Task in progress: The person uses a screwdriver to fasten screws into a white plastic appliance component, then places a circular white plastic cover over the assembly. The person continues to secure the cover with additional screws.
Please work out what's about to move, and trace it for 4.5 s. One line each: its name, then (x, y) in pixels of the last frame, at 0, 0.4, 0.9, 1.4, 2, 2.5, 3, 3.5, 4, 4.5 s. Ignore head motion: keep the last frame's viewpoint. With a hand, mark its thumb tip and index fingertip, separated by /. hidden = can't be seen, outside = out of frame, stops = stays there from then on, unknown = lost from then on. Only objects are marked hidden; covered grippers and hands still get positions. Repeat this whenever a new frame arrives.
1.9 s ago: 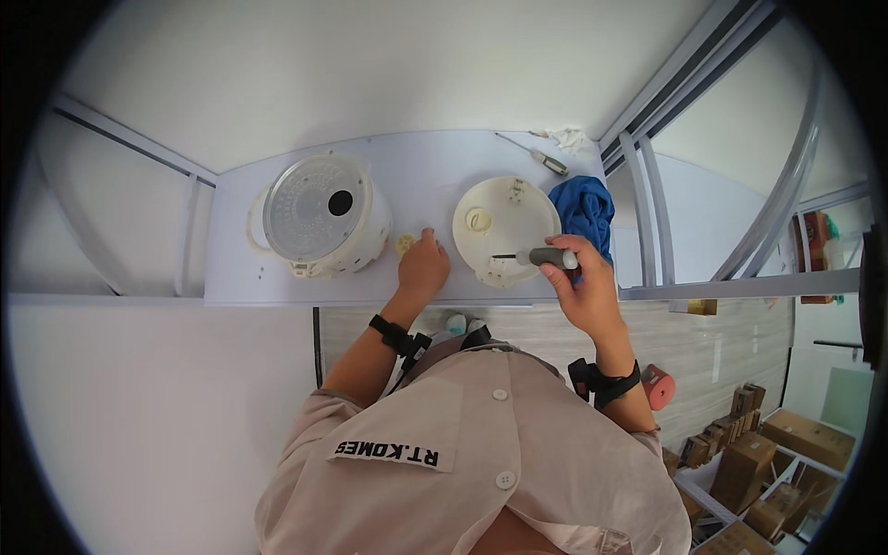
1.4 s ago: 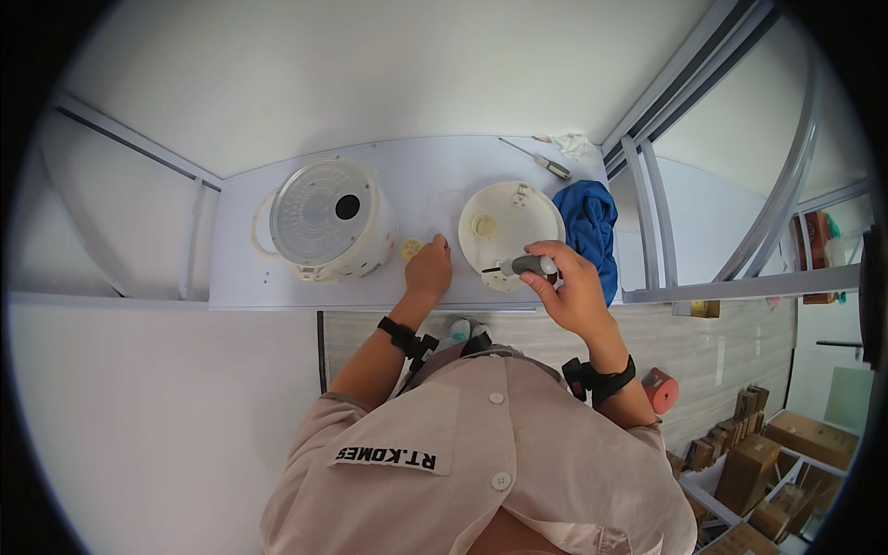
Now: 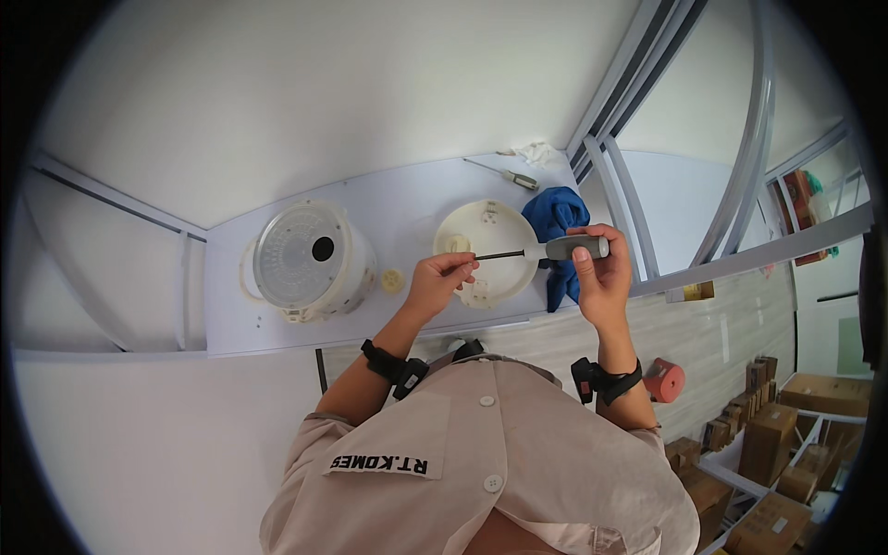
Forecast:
gray-handled screwdriver with black shaft: (552, 250) (546, 248) (551, 247) (547, 247) (548, 251) (523, 270) (517, 271) (512, 278) (510, 291) (514, 276)
left hand: (468, 267)/(473, 255) (469, 270)/(474, 260) (468, 269)/(477, 259) (463, 268)/(474, 259) (483, 279)/(484, 273) (486, 293)/(481, 288) (488, 305)/(483, 287) (484, 322)/(487, 292) (485, 312)/(490, 287) (487, 314)/(494, 285)
right hand: (575, 248)/(585, 228) (566, 245)/(574, 222) (576, 243)/(585, 220) (575, 244)/(580, 223) (564, 245)/(572, 228) (527, 276)/(532, 254) (522, 280)/(527, 258) (506, 292)/(513, 265) (493, 302)/(508, 271) (511, 287)/(512, 259)

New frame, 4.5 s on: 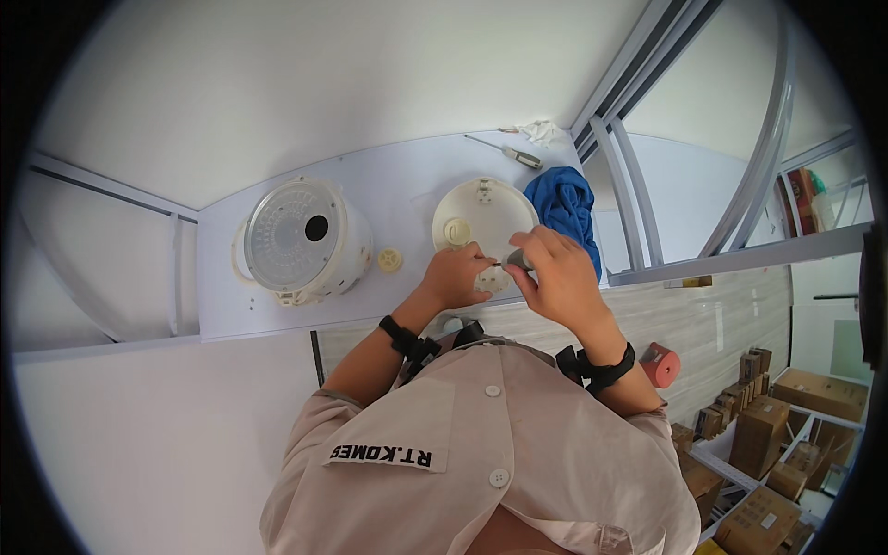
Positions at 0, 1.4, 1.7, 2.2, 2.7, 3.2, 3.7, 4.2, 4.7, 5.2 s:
gray-handled screwdriver with black shaft: (518, 258) (495, 264) (508, 259) (511, 266) (511, 264) (511, 259) (511, 257) (527, 249) (526, 237) (511, 237)
round white plastic cooker lid: (486, 233) (485, 231) (484, 231) (484, 232) (484, 232) (483, 233) (484, 232) (469, 236) (451, 236) (448, 235)
left hand: (486, 295)/(494, 265) (487, 292)/(493, 268) (487, 293)/(493, 264) (488, 292)/(493, 265) (486, 294)/(493, 266) (487, 293)/(492, 266) (486, 293)/(489, 269) (476, 297)/(479, 268) (456, 296)/(461, 267) (460, 294)/(458, 261)
right hand: (513, 269)/(516, 241) (491, 267)/(503, 247) (498, 264)/(514, 243) (505, 271)/(510, 229) (504, 271)/(511, 234) (517, 265)/(519, 240) (507, 267)/(517, 253) (531, 257)/(545, 239) (530, 247)/(547, 243) (508, 264)/(524, 245)

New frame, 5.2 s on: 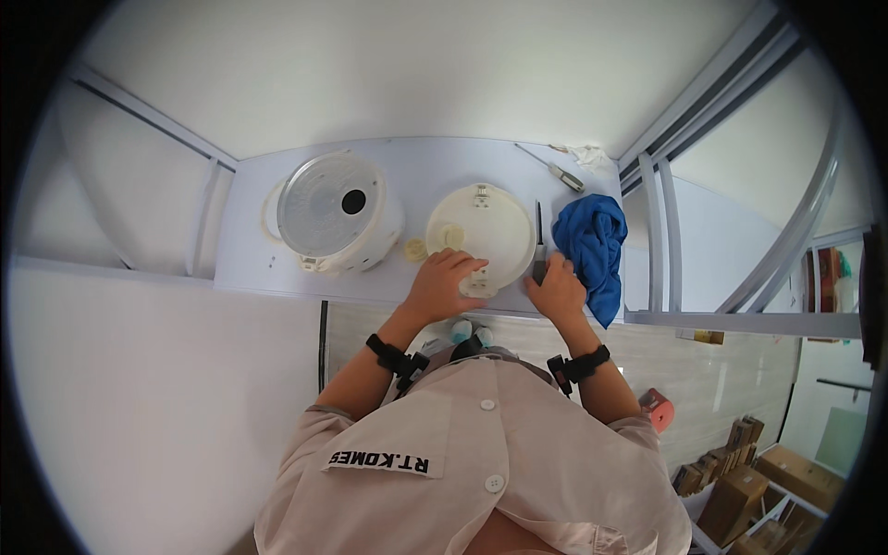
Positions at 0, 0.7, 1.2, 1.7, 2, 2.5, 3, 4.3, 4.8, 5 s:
gray-handled screwdriver with black shaft: (540, 253) (512, 225) stops
small cream round valve cap: (415, 250) (425, 255) (428, 262) (476, 262) (476, 255) (491, 249) (486, 258) (492, 247) stops
left hand: (478, 297)/(483, 264) (431, 266)/(416, 239) (442, 273)/(427, 250) (474, 273)/(472, 248) (459, 266)/(446, 243) (437, 254)/(423, 236) (420, 265)/(419, 262) (456, 246)/(449, 234) (442, 248)/(433, 230) (451, 264)/(440, 245)
right hand: (531, 278)/(550, 263) (489, 295)/(482, 278) (484, 291)/(479, 272) (479, 283)/(479, 252) (477, 273)/(482, 244) (488, 266)/(496, 236) (486, 274)/(491, 245) (479, 247)/(483, 246) stops

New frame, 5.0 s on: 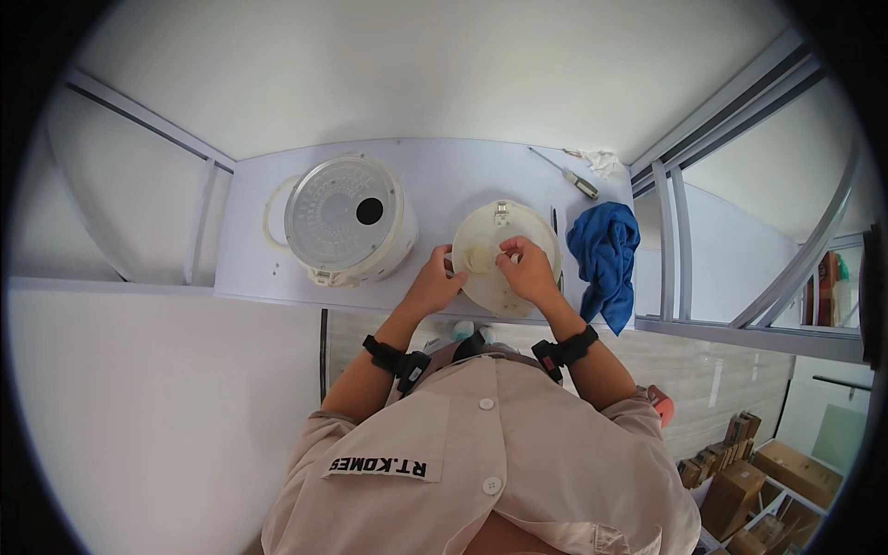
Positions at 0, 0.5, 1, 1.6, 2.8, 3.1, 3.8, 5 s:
small cream round valve cap: (511, 258) (502, 257) (500, 256) (494, 257) (533, 241) (519, 247) (507, 252) (487, 266)
right hand: (498, 256)/(501, 248) (489, 255)/(493, 251) (489, 255)/(488, 249) (486, 261)/(490, 244) (517, 255)/(530, 222) (505, 264)/(513, 228) (506, 266)/(507, 235) (492, 278)/(491, 252)

